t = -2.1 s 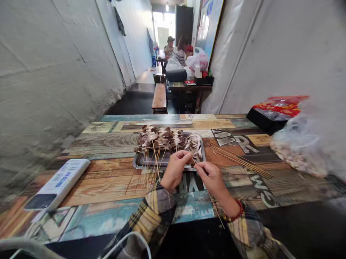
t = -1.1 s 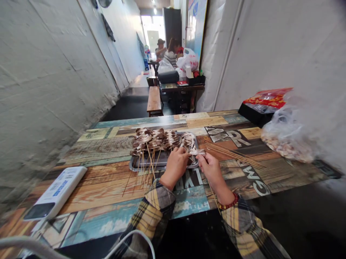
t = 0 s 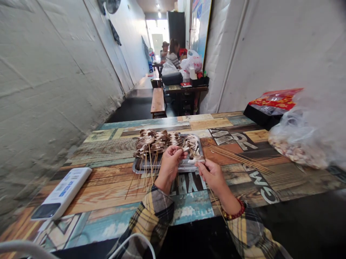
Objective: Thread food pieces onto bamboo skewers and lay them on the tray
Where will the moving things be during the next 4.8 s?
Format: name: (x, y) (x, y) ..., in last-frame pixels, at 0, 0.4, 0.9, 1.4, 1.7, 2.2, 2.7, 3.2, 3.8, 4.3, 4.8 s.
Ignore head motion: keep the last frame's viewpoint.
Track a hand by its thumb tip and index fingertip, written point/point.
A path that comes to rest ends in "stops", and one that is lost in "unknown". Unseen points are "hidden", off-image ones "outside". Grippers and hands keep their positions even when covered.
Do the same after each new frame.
bamboo skewer with mushroom slices: (207, 186) (204, 185) (203, 184) (204, 185) (205, 184) (207, 186) (207, 186) (210, 185) (220, 177) (215, 167) (211, 168)
mushroom slice: (185, 150) (184, 148) (185, 149) (185, 150) (187, 152) (193, 156) (194, 156) (201, 155) (208, 146) hidden hidden
left hand: (184, 149)/(179, 149) (184, 149)/(181, 150) (184, 149)/(181, 148) (186, 150)/(181, 146) (188, 152)/(183, 147) (193, 154)/(194, 153) (193, 153)/(192, 159) (193, 153)/(195, 156) (195, 157)/(194, 158) (186, 148)/(188, 150) (181, 144)/(182, 144)
right hand: (198, 163)/(195, 168) (194, 166)/(194, 172) (194, 167)/(194, 173) (195, 166)/(194, 172) (195, 166)/(195, 173) (197, 163)/(200, 172) (196, 164)/(196, 170) (202, 161)/(202, 168) (209, 148)/(207, 154) (201, 144)/(199, 148) (198, 151)/(197, 156)

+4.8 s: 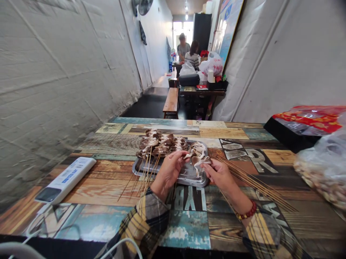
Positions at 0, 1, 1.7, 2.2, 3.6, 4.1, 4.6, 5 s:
left hand: (185, 153)/(187, 153) (186, 155)/(183, 155) (186, 154)/(182, 150) (184, 153)/(186, 148) (186, 154)/(185, 154) (189, 155)/(186, 156) (193, 158)/(191, 161) (192, 157)/(192, 162)
right hand: (203, 164)/(201, 168) (200, 167)/(203, 175) (199, 170)/(202, 178) (198, 172)/(203, 181) (199, 170)/(203, 179) (200, 170)/(203, 179) (200, 169)/(202, 177) (199, 169)/(200, 177)

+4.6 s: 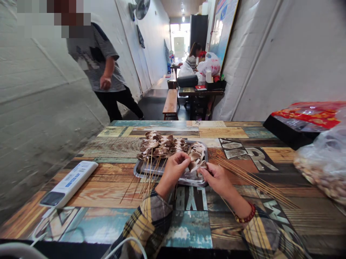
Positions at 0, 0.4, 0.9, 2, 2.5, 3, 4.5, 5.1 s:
bamboo skewer with mushroom slices: (213, 189) (212, 190) (213, 193) (224, 189) (221, 188) (218, 188) (214, 189) (212, 189)
mushroom slice: (193, 157) (193, 157) (194, 158) (210, 149) hidden hidden hidden hidden
mushroom slice: hidden hidden hidden hidden (193, 155) (190, 158) (188, 154) (186, 155)
left hand: (193, 159)/(191, 161) (192, 157)/(192, 162) (195, 158)/(191, 165) (205, 175)/(214, 171) (195, 161)/(193, 158) (191, 156)/(188, 154) (188, 154)/(187, 152) (185, 154)/(183, 152)
right hand: (200, 170)/(203, 177) (199, 170)/(201, 177) (200, 170)/(203, 179) (211, 158)/(210, 164) (208, 160)/(207, 165) (205, 165)/(206, 172) (200, 170)/(206, 178) (200, 172)/(206, 180)

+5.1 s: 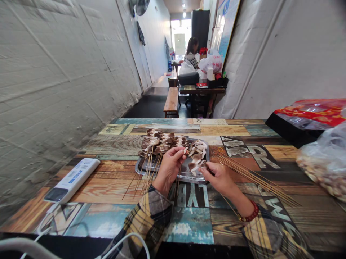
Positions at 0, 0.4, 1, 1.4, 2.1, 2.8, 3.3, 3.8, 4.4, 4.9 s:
bamboo skewer with mushroom slices: (214, 186) (214, 187) (213, 187) (214, 187) (213, 190) (228, 180) (225, 183) (223, 184) (217, 185) (216, 186)
mushroom slice: (187, 152) (187, 152) (189, 152) (192, 154) (196, 161) hidden hidden hidden hidden hidden
left hand: (187, 151)/(185, 150) (187, 151)/(185, 150) (190, 153)/(187, 151) (190, 151)/(191, 152) (198, 158)/(195, 162) (193, 155)/(193, 153) (197, 161)/(195, 159) (191, 153)/(189, 153) (188, 150)/(186, 147) (189, 152)/(187, 146)
right hand: (201, 169)/(208, 178) (201, 169)/(207, 177) (201, 169)/(207, 178) (201, 168)/(205, 176) (202, 168)/(205, 176) (219, 152)/(216, 155) (214, 153)/(213, 159) (209, 158)/(207, 163) (204, 167)/(205, 174) (202, 168)/(206, 176)

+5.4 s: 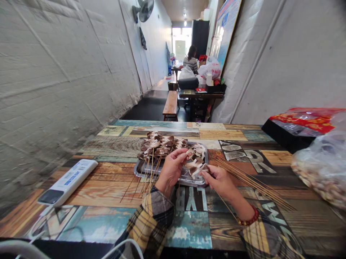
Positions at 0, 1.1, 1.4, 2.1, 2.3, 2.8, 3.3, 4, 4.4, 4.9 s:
bamboo skewer with mushroom slices: (214, 189) (214, 190) (214, 190) (214, 193) (214, 193) (219, 193) (225, 182) (225, 178) (227, 177) (225, 181)
mushroom slice: (190, 153) (190, 154) (192, 156) (194, 160) (195, 160) (199, 157) hidden hidden hidden hidden
left hand: (189, 154)/(187, 151) (190, 155)/(185, 148) (192, 157)/(188, 150) (192, 156)/(192, 160) (194, 157)/(193, 163) (193, 154)/(196, 156) (191, 158)/(194, 157) (187, 153)/(188, 153) (192, 158)/(194, 158) (195, 167)/(196, 168)
right hand: (201, 172)/(205, 181) (201, 172)/(205, 181) (201, 172)/(205, 180) (201, 171)/(206, 180) (202, 171)/(206, 180) (206, 166)/(208, 174) (215, 156)/(213, 160) (209, 164)/(209, 168) (213, 157)/(213, 162) (212, 157)/(211, 161)

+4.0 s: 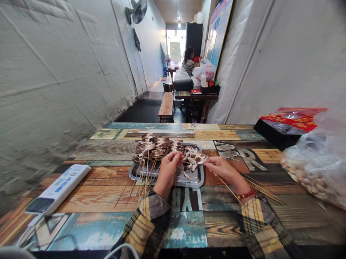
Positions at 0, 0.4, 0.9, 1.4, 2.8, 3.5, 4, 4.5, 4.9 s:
bamboo skewer with mushroom slices: (220, 178) (220, 177) (219, 180) (212, 187) (210, 189) (210, 187) (207, 189) (207, 191) (208, 193)
mushroom slice: hidden (189, 170) (193, 170) (183, 156) (184, 157) (187, 156) (187, 159) stops
left hand: (181, 154)/(183, 154) (187, 159)/(189, 159) (190, 168)/(191, 169) (182, 154)/(180, 153) (183, 155)/(182, 158) (183, 155)/(185, 155) (186, 157)/(186, 160) (188, 158)/(187, 162) (189, 159)/(188, 163)
right hand: (204, 164)/(204, 168) (207, 158)/(208, 162) (206, 158)/(205, 162) (198, 171)/(205, 180) (197, 172)/(206, 181) (196, 170)/(202, 178) (194, 171)/(199, 180) stops

